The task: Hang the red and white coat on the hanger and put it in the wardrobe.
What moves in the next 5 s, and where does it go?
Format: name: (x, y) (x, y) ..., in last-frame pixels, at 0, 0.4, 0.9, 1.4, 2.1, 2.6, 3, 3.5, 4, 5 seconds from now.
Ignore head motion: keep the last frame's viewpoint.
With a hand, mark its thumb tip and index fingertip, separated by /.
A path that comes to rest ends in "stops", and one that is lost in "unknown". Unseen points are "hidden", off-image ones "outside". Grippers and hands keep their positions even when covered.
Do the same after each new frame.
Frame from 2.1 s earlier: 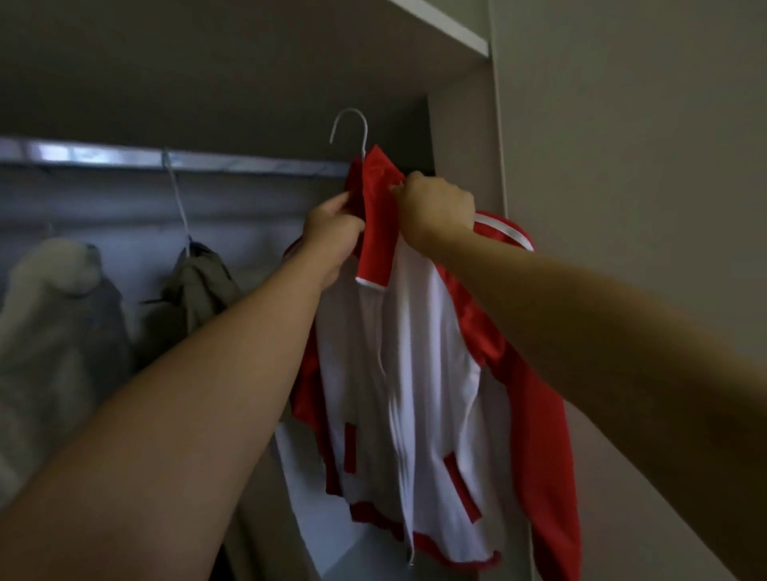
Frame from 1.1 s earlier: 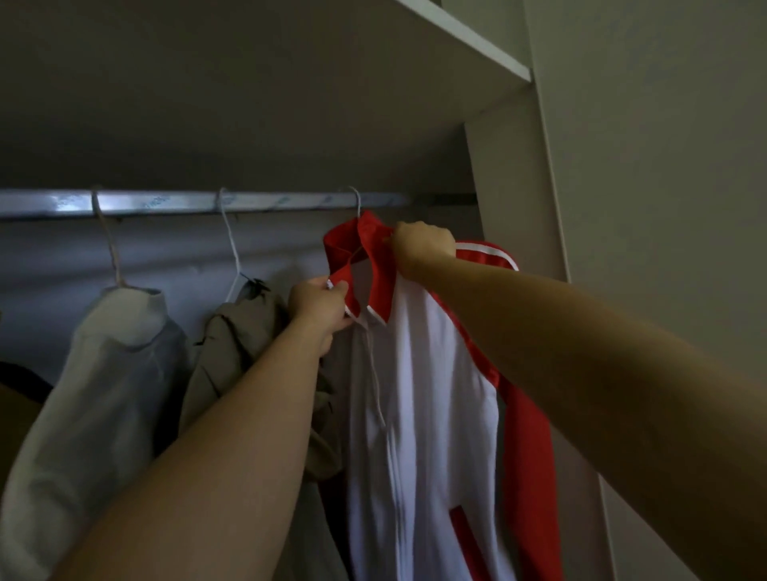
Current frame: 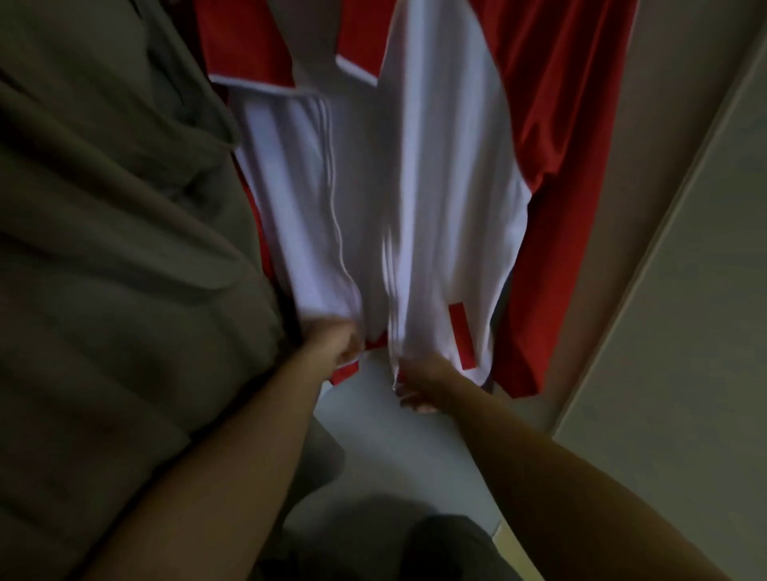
red and white jacket: (407, 192) (397, 223) (410, 234) (410, 258) (409, 266) (404, 272) (407, 275) (405, 277) (401, 275) (399, 273)
left hand: (353, 334)/(360, 331) (346, 380)/(348, 381) (331, 383)/(334, 382) (364, 415)/(361, 415) (377, 438)/(375, 439) (368, 446)/(363, 453) (370, 448)/(367, 443) (366, 441)/(355, 433) (367, 439)/(356, 434) (367, 438)/(352, 440)
right hand: (397, 362)/(399, 383) (387, 397)/(384, 400) (393, 416)/(386, 413) (408, 431)/(407, 427) (398, 469)/(402, 470) (390, 478)/(391, 472) (384, 478)/(385, 473) (376, 465)/(377, 458) (370, 462)/(373, 454) (367, 458)/(370, 451)

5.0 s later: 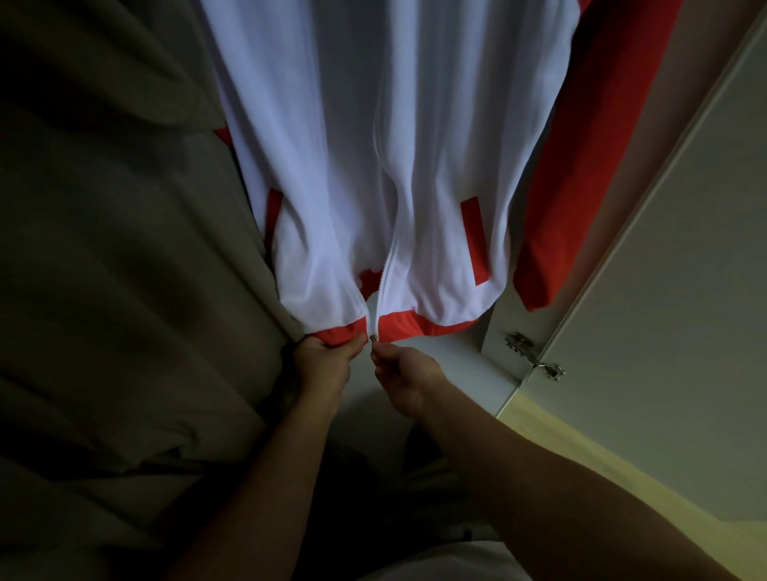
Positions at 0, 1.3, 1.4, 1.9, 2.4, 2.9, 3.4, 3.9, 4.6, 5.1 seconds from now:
red and white jacket: (401, 156) (404, 157) (403, 157) (412, 155) (413, 131) (417, 112) (413, 79) (412, 37) outside outside
left hand: (369, 333)/(353, 334) (378, 338)/(369, 328) (376, 339)/(368, 335) (374, 336)/(364, 340) (367, 333)/(364, 338) (376, 296)/(340, 285) (379, 279)/(364, 290) (386, 203)/(368, 219) (383, 94)/(359, 120) outside/(318, 7)
right hand: (369, 350)/(372, 345) (375, 348)/(380, 342) (375, 351)/(379, 343) (373, 355)/(372, 351) (368, 326)/(358, 333) (375, 244)/(384, 257) (358, 203)/(371, 211) (354, 121)/(370, 137) outside outside

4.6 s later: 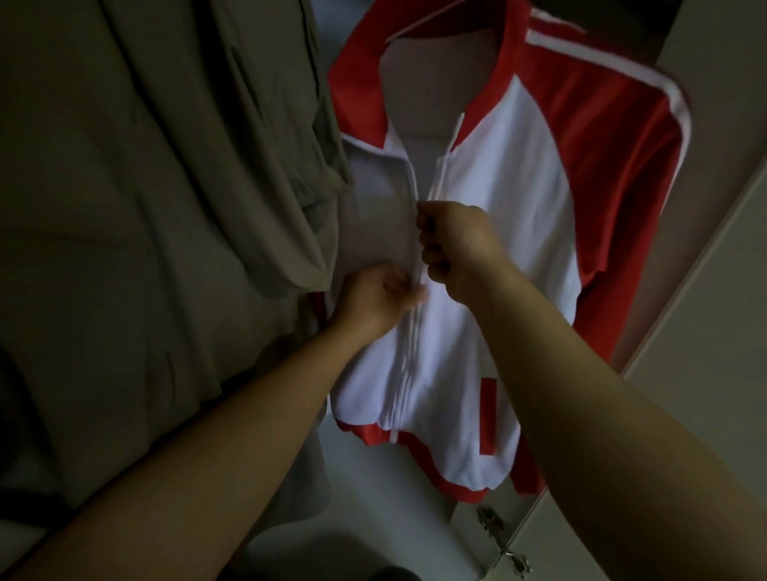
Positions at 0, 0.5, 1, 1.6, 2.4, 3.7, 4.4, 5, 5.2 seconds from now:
red and white jacket: (491, 228) (459, 253) (470, 247) (448, 231) (437, 233) (463, 251) (493, 294) (505, 188) (583, 60)
white wire hanger: (425, 18) (425, 18) (425, 18) (425, 18) (425, 18) outside outside outside outside
left hand: (424, 288)/(403, 298) (425, 231)/(401, 240) (391, 165)/(400, 165) (375, 36)/(376, 55) outside/(332, 61) (332, 82)/(323, 99) (447, 129)/(443, 109) (432, 146)/(451, 149) (478, 95)/(488, 114)
right hand: (419, 211)/(430, 225) (432, 144)/(439, 149) (515, 20)/(492, 89) (540, 17)/(535, 16) (566, 29)/(565, 102) (635, 114)/(647, 148) (612, 104)/(639, 121) (525, 79)/(532, 96) (581, 31)/(578, 94)

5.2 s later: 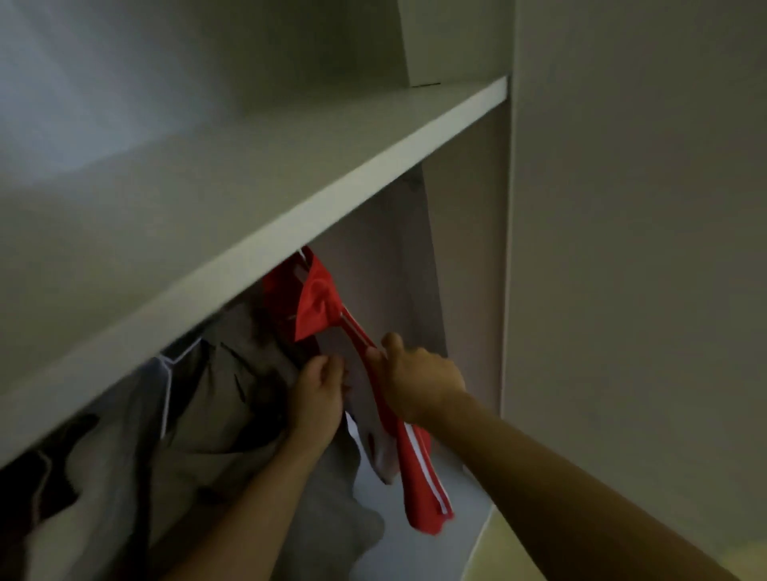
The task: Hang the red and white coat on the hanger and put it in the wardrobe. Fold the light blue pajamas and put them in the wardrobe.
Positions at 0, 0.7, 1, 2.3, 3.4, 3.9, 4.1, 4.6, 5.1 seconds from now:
red and white jacket: (372, 389) (503, 504) hidden hidden hidden hidden hidden hidden hidden
left hand: (338, 361)/(348, 368) outside unknown
right hand: (368, 350)/(385, 353) outside unknown

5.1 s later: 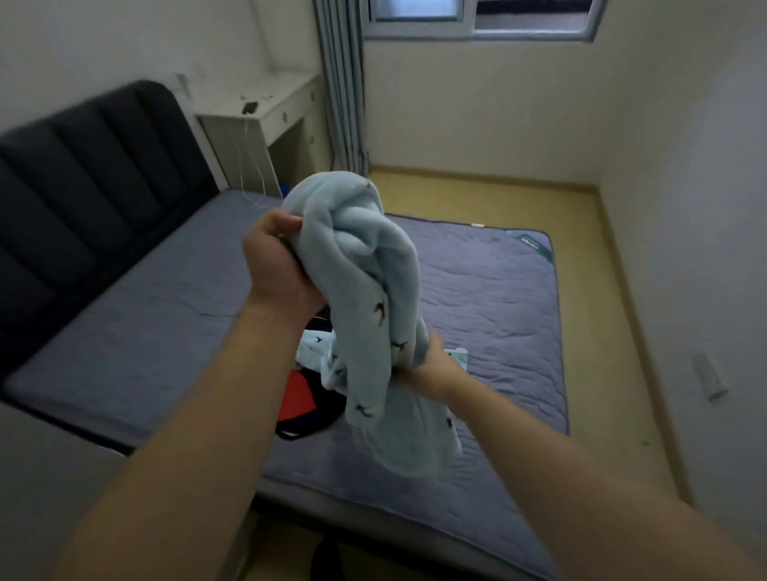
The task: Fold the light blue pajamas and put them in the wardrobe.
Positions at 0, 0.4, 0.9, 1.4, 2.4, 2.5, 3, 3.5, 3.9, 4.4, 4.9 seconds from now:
light blue pajama top: (372, 323) (405, 321) (437, 316) (496, 330) (465, 295) (478, 302) (467, 295) (439, 285) (468, 319) (483, 317) (484, 307)
left hand: (306, 221)/(342, 199) (331, 177)/(363, 173) (326, 218)/(300, 182) (476, 172)/(485, 174) (444, 109)/(447, 119) (434, 117)/(432, 134) (426, 94)/(411, 126) (420, 31)/(416, 73) (403, 180)/(388, 160) (372, 182)/(388, 181) (407, 229)/(399, 235)
right hand: (373, 369)/(413, 330) (481, 326)/(493, 326) (534, 151)/(527, 133) (540, 255)/(553, 216) (578, 217)/(573, 230) (630, 153)/(612, 172) (579, 203)/(566, 179) (523, 173)/(499, 185) (555, 203)/(585, 216) (666, 212)/(649, 215) (658, 254)/(638, 230)

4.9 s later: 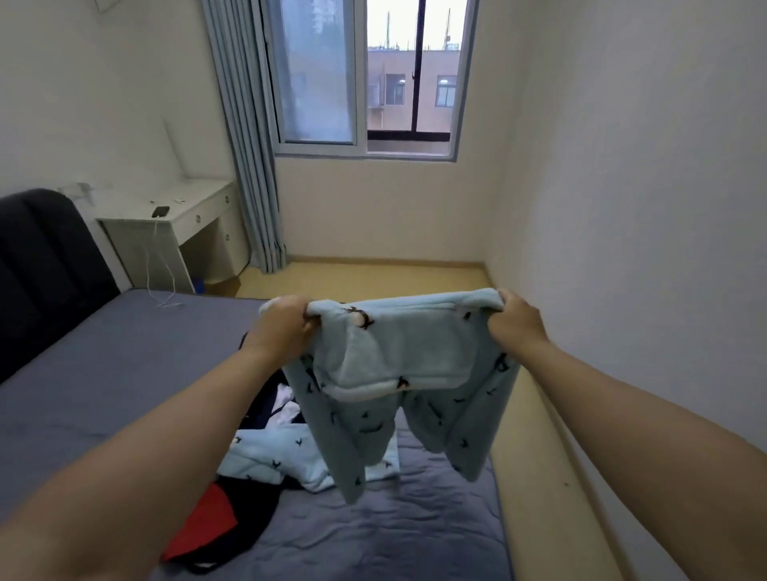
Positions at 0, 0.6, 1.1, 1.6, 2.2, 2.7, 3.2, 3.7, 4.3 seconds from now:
light blue pajama top: (395, 377) (381, 499) (376, 511) (403, 432) (397, 449) (406, 432) (398, 423) (397, 429) (398, 447)
left hand: (313, 318)/(308, 323) (288, 410)/(271, 414) (322, 426)/(303, 435) (349, 379)/(346, 390) (374, 411)/(369, 423) (387, 369)/(383, 370) (422, 419)/(422, 418) (449, 434)/(441, 440) (466, 441)/(459, 450)
right hand: (498, 318)/(484, 302) (459, 440)/(488, 440) (435, 428)/(461, 419) (423, 377)/(435, 384) (433, 407)/(434, 411) (437, 418)/(431, 417) (442, 416)/(445, 417) (440, 400)/(448, 406) (456, 417)/(456, 423)

